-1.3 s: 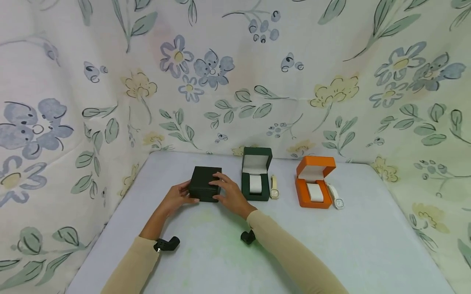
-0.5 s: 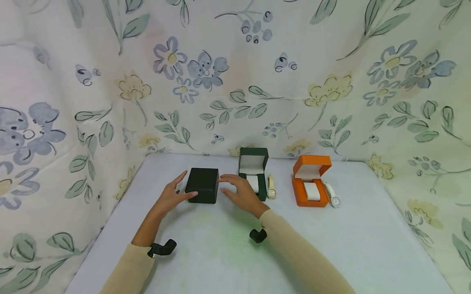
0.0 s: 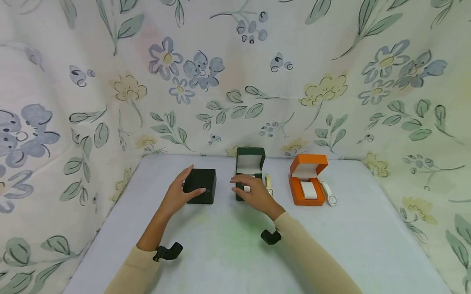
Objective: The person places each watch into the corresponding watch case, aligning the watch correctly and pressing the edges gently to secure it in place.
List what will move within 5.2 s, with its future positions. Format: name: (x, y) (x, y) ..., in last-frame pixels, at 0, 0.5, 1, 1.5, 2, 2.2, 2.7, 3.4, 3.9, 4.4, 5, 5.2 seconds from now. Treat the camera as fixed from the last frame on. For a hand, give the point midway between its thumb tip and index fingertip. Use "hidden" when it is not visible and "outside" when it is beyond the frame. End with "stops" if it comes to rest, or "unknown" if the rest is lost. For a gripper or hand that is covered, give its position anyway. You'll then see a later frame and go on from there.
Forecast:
left hand: (197, 178) (209, 179) (218, 179) (227, 177) (237, 178) (239, 178) (243, 180) (244, 182) (245, 181) (246, 182) stops
right hand: (230, 187) (244, 186) (253, 183) (264, 180) (272, 179) (275, 179) (276, 179) (271, 189) (269, 193) (268, 194) (269, 185) (268, 183)

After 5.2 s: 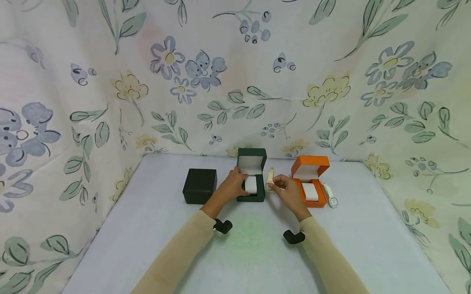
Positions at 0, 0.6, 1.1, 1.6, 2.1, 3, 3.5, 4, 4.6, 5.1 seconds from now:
cream and gold watch: (269, 182) (268, 182) (268, 182) (268, 180) (271, 182) (262, 183) (258, 184) stops
right hand: (269, 185) (268, 183) (268, 183) (269, 181) (271, 182) (262, 181) (260, 183) stops

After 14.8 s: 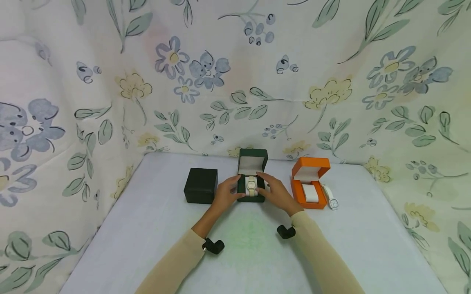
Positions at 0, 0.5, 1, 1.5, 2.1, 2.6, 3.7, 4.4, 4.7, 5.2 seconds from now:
right hand: (256, 181) (262, 163) (269, 147) (265, 143) (259, 152) (259, 156) (258, 163) (258, 168) (258, 171) (258, 173)

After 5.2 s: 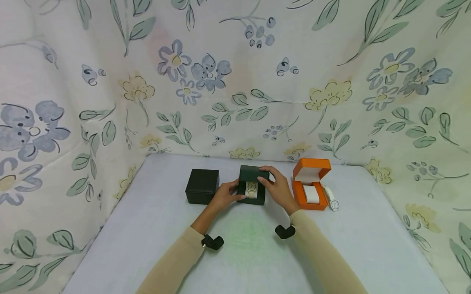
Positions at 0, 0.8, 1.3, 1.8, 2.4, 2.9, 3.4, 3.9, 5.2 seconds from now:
left hand: (243, 187) (242, 187) (242, 190) (243, 190) (245, 185) (258, 185) (274, 188) (286, 191) (303, 193)
right hand: (259, 174) (257, 186) (256, 190) (256, 192) (273, 192) (297, 191) (317, 192) (336, 192) (336, 205)

